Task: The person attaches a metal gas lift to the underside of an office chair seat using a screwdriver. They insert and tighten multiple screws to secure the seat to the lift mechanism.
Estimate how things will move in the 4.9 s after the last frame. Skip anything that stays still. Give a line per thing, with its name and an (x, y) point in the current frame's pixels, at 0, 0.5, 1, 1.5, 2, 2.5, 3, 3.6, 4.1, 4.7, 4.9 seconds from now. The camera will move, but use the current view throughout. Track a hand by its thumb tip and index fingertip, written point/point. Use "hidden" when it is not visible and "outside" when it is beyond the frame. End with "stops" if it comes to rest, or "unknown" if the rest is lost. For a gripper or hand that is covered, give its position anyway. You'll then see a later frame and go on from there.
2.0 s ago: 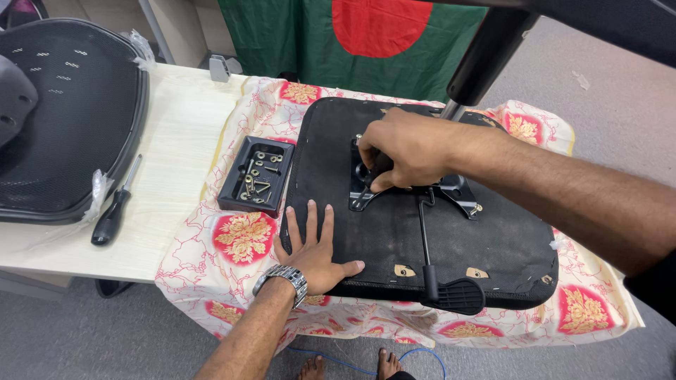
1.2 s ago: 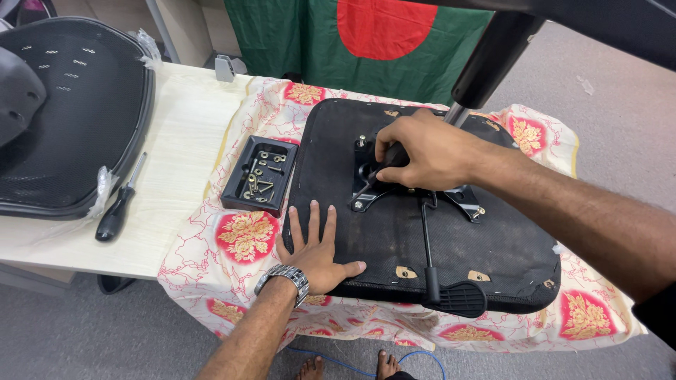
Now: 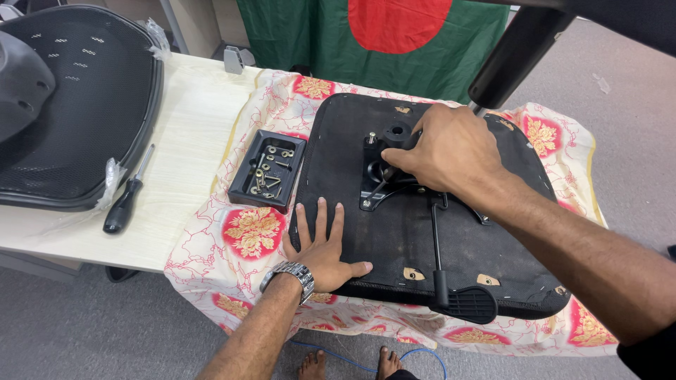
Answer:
black-handled screwdriver: (397, 169) (402, 172) (388, 169) (383, 164) (385, 164) (382, 161) (382, 163) (383, 165) (386, 163) stops
right hand: (389, 155)/(424, 157) (391, 175)/(435, 174) (391, 182)/(388, 157) (384, 178)/(387, 156) (383, 168)/(405, 163) (379, 175)/(386, 156) (389, 171)/(390, 156) (394, 170)/(378, 160) (380, 162)/(382, 145) (366, 158)/(379, 148) (374, 154)/(392, 137)

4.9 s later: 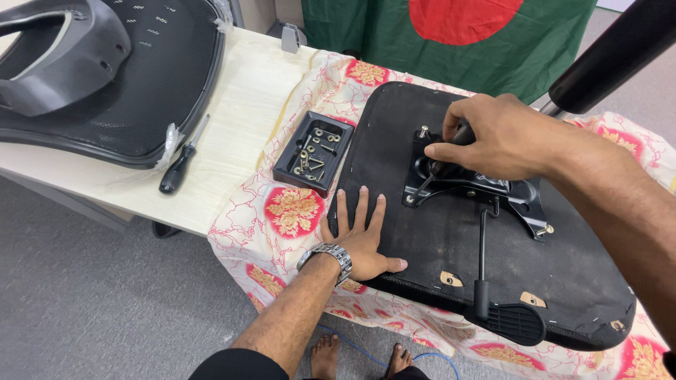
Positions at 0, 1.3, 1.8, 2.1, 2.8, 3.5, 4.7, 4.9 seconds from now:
black-handled screwdriver: (440, 165) (446, 170) (457, 172) (455, 172) (437, 171) (452, 177) stops
right hand: (431, 158)/(451, 142) (449, 172)/(463, 158) (449, 168)/(474, 166) (446, 167)/(471, 170) (437, 182)/(437, 157) (453, 182)/(472, 171) (452, 183)/(468, 163) (448, 170)/(455, 162)

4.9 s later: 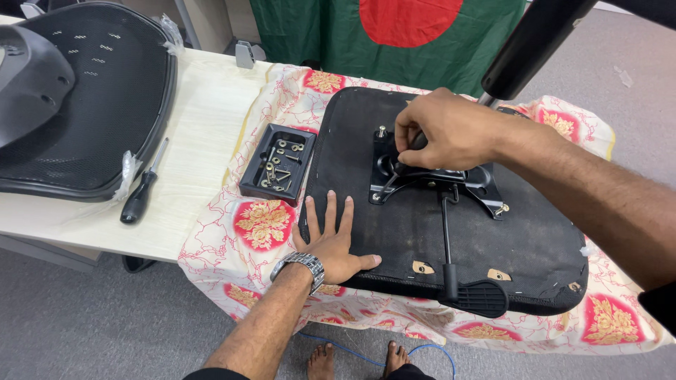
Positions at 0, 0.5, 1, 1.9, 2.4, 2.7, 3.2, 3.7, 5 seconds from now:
black-handled screwdriver: (404, 163) (393, 149) (392, 147) (398, 149) (401, 156) (413, 162) (526, 155) (595, 159) (565, 161)
right hand: (401, 160)/(407, 151) (377, 140)/(399, 133) (374, 124)/(397, 118) (368, 116)/(383, 155) (394, 157)/(405, 137) (414, 167)/(409, 147) (541, 137)/(542, 148) (602, 136)/(612, 159) (570, 156)/(567, 151)

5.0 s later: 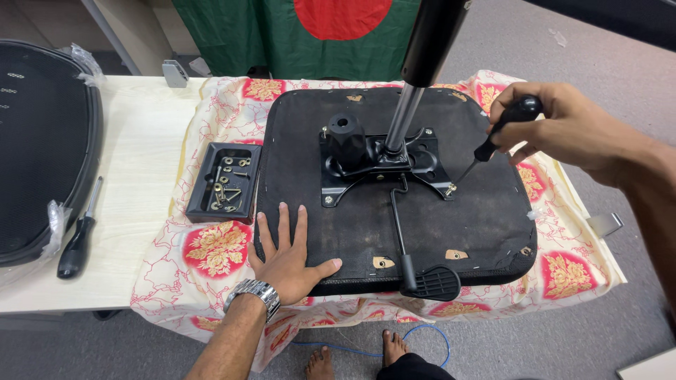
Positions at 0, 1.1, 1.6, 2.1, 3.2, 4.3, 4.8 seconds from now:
black-handled screwdriver: (493, 141) (500, 148) (497, 146) (488, 139) (482, 145) (503, 136) (509, 133)
brass-coloured metal screw: (451, 189) (451, 189) (451, 189) (451, 189) hidden (473, 180) (483, 176)
left hand: (340, 268)/(300, 211) (446, 73)/(408, 27) (437, 72)/(401, 38) (422, 92)/(389, 79) (543, 117)/(498, 117) (553, 129)/(519, 118) (555, 103)/(535, 96)
right hand: (496, 136)/(494, 131) (483, 115)/(487, 139) (479, 115)/(483, 136) (483, 128)/(478, 110) (466, 173)/(470, 166) (477, 158)/(486, 152) (481, 157)/(476, 142)

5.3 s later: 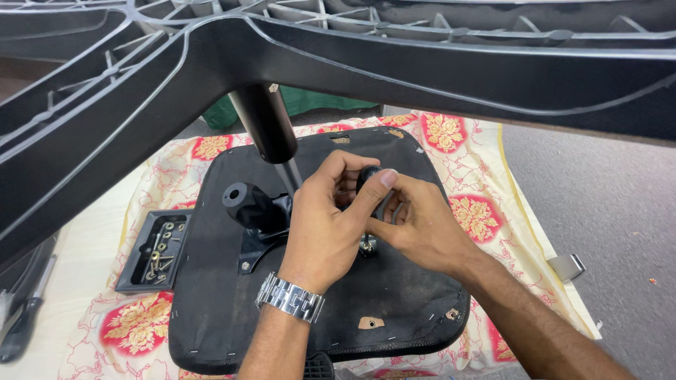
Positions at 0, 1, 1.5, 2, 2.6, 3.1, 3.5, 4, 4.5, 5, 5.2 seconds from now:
black-handled screwdriver: (374, 198) (370, 200) (390, 201) (400, 193) (394, 196) (405, 183) (419, 177) (410, 194) (400, 195) (410, 198) (421, 197)
left hand: (391, 176)/(379, 173) (399, 181)/(389, 172) (344, 242)/(331, 230) (334, 309)/(287, 258) (342, 271)/(325, 248) (383, 245)/(377, 236) (396, 254)/(376, 241) (389, 248)/(382, 244) (387, 249)/(377, 243) (390, 249)/(376, 249) (392, 247)/(375, 251)
right hand: (359, 222)/(369, 204) (369, 226)/(374, 206) (376, 219)/(381, 188) (389, 205)/(397, 193) (382, 208)/(390, 191) (393, 198)/(397, 187) (408, 191)/(413, 182) (408, 211)/(404, 185) (399, 211)/(395, 186) (408, 214)/(406, 193) (419, 214)/(420, 193)

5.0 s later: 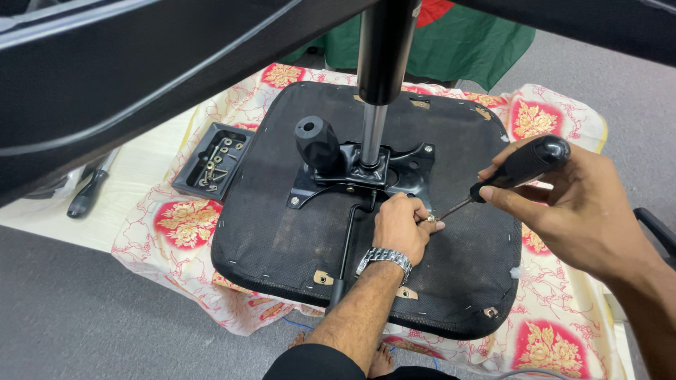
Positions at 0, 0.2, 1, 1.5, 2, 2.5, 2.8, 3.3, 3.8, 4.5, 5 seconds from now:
black-handled screwdriver: (500, 179) (512, 182) (510, 217) (508, 222) (509, 224) (519, 240) (471, 219) (456, 213) (452, 214) (457, 213) (452, 221)
left hand: (441, 228)/(427, 224) (444, 226)/(425, 225) (438, 224)/(423, 221) (437, 228)/(434, 209) (435, 233)/(434, 213) (448, 238)/(438, 225) (435, 224)/(428, 217) (429, 222)/(419, 216) (429, 220)/(415, 206) (333, 247)/(291, 201) (332, 246)/(292, 202)
right hand: (491, 196)/(496, 173) (504, 199)/(512, 178) (492, 204)/(494, 197) (489, 214)/(491, 204) (489, 217)/(491, 208) (468, 224)/(483, 229) (434, 224)/(441, 215) (422, 224)/(431, 217) (425, 223)/(431, 211) (425, 223)/(437, 213) (424, 226)/(422, 212)

